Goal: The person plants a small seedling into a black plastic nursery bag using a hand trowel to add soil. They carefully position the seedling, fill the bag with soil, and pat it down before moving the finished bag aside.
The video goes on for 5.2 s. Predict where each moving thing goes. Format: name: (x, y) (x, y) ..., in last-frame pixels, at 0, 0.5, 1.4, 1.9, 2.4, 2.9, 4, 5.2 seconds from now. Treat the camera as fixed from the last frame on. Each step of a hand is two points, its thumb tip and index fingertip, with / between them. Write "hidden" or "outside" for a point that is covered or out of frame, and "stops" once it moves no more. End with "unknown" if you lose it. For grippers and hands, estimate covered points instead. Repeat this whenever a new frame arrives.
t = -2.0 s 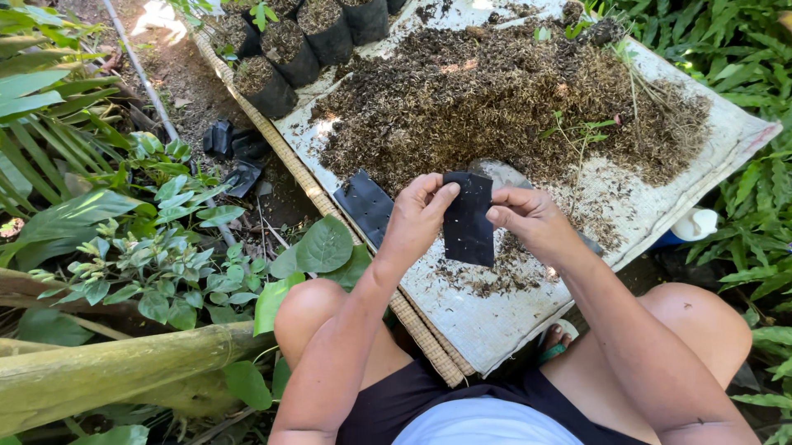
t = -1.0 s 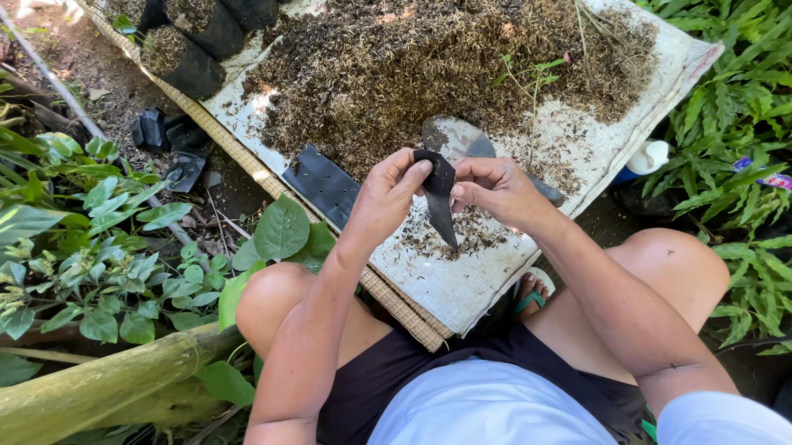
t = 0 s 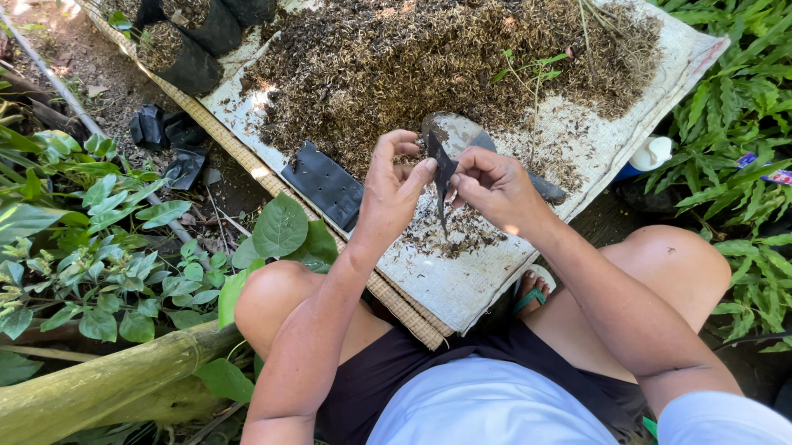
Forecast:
black plastic nursery bag: (441, 177) (441, 163) (416, 144) (439, 148) (430, 150) (440, 150) (458, 129) (454, 159)
left hand: (430, 161)/(424, 147) (425, 162)/(428, 161) (404, 156)/(409, 163) (428, 168)/(426, 180) (413, 158)/(417, 161) (404, 156)/(404, 144) (441, 166)/(445, 132) (395, 144)/(403, 143)
right hand: (453, 183)/(449, 187) (471, 163)/(466, 170) (448, 182)/(447, 172) (456, 164)/(457, 165) (450, 166)/(455, 159) (470, 146)/(470, 143) (446, 149)/(434, 139) (471, 155)/(460, 148)

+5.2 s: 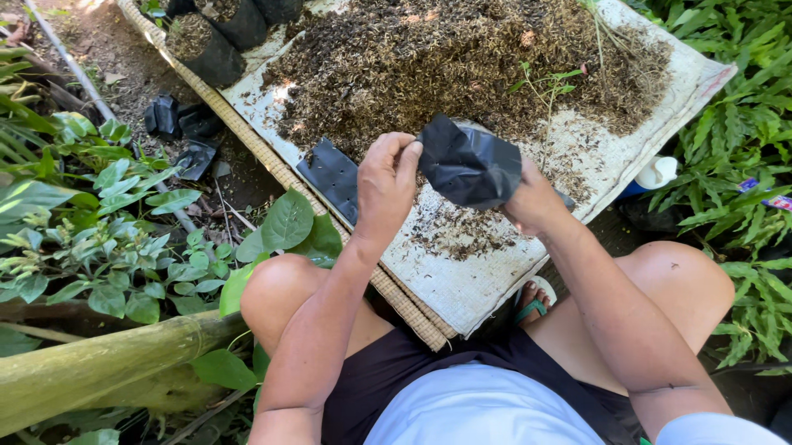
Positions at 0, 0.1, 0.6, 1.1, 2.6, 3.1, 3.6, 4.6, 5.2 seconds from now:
black plastic nursery bag: (469, 163) (470, 161) (460, 151) (446, 157) (453, 148) (472, 146) (465, 170) (450, 131) (455, 141)
left hand: (415, 145)/(421, 145) (412, 144)/(421, 150) (481, 195)/(461, 175) (456, 191)/(459, 189) (419, 155)/(421, 162) (432, 165)/(420, 129) (400, 139)/(407, 141) (452, 175)/(461, 177) (455, 170)/(461, 166)
right hand: (485, 161)/(474, 154) (488, 161)/(477, 153) (467, 165)/(456, 153) (448, 184)/(446, 166) (463, 191)/(449, 180) (484, 153)/(474, 161) (479, 162)/(469, 165) (459, 156)/(448, 149) (465, 157)/(452, 145)

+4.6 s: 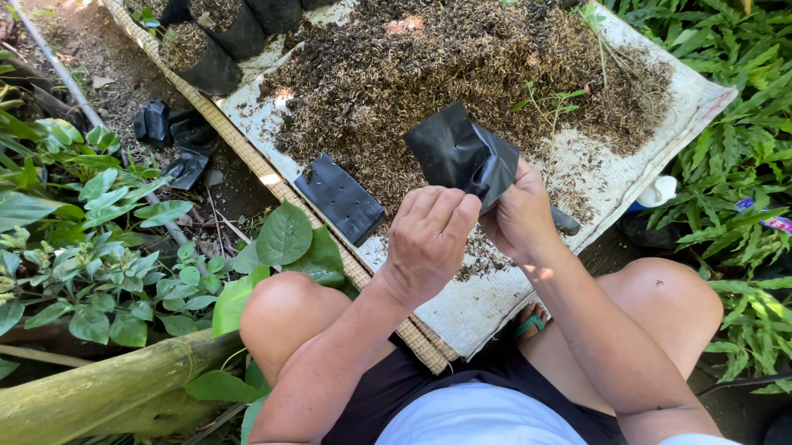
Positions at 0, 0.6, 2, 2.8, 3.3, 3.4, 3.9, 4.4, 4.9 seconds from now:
black plastic nursery bag: (464, 156) (468, 166) (450, 164) (466, 168) (451, 159) (451, 165) (445, 217) (447, 228) (427, 234)
metal hand trowel with dark handle: (561, 219) (561, 219) (561, 219) (561, 219) (561, 219) (561, 219) (561, 219) (561, 219) (498, 184)
left hand: (467, 203)/(476, 205) (469, 197)/(476, 194) (429, 162)/(431, 165) (447, 167)/(444, 161) (432, 168)/(427, 149) (435, 175)/(431, 153) (428, 196)/(426, 190) (422, 210)/(432, 192) (401, 209)/(406, 205)
right hand: (470, 179)/(460, 172) (477, 181)/(464, 168) (449, 183)/(431, 154) (471, 172)/(448, 185) (455, 193)/(459, 186) (452, 202)/(460, 192) (460, 218)/(463, 213) (455, 235)/(466, 205) (522, 212)/(540, 196)

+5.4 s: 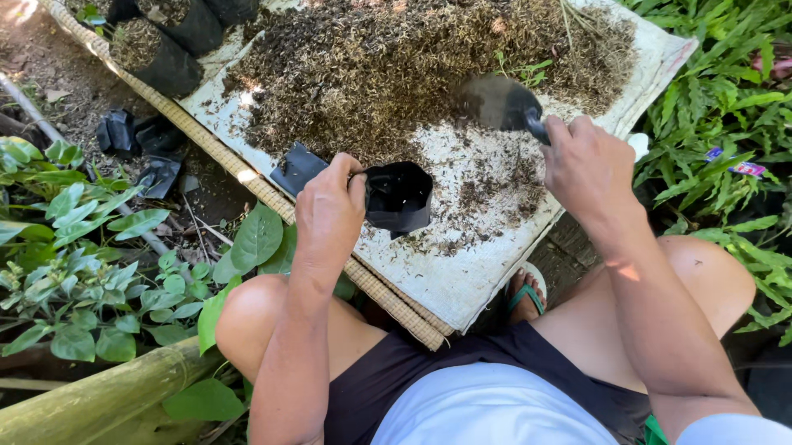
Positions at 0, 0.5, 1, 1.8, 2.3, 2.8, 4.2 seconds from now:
black plastic nursery bag: (396, 198) (374, 199) (395, 206) (402, 200) (400, 194) (410, 198) (412, 209)
metal hand trowel with dark handle: (517, 110) (525, 131) (476, 136) hidden hidden outside (445, 65)
left hand: (360, 181)/(359, 177) (336, 175)/(339, 177) (358, 174)/(350, 186) (367, 172)/(361, 179) (373, 171)/(365, 177) (379, 175)/(366, 182) (376, 177)/(367, 185)
right hand: (540, 153)/(549, 134) (549, 160)/(565, 144) (514, 158)/(520, 138) unknown

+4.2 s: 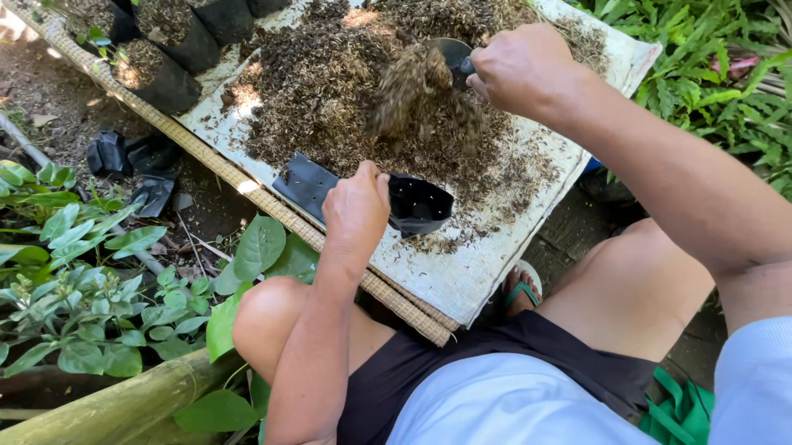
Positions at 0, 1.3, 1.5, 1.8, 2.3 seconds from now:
black plastic nursery bag: (418, 205) (393, 220) (399, 217) (398, 216) (410, 209)
metal hand trowel with dark handle: (455, 62) (496, 150) (486, 175) (492, 191) (552, 188)
left hand: (383, 176)/(374, 184) (355, 194)/(345, 206) (358, 189)/(350, 204) (360, 187)/(352, 200) (370, 185)/(364, 200)
right hand: (471, 81)/(511, 90) (537, 169)/(539, 156) (526, 190)/(528, 175) (531, 204)/(525, 182) (581, 191)/(598, 191)

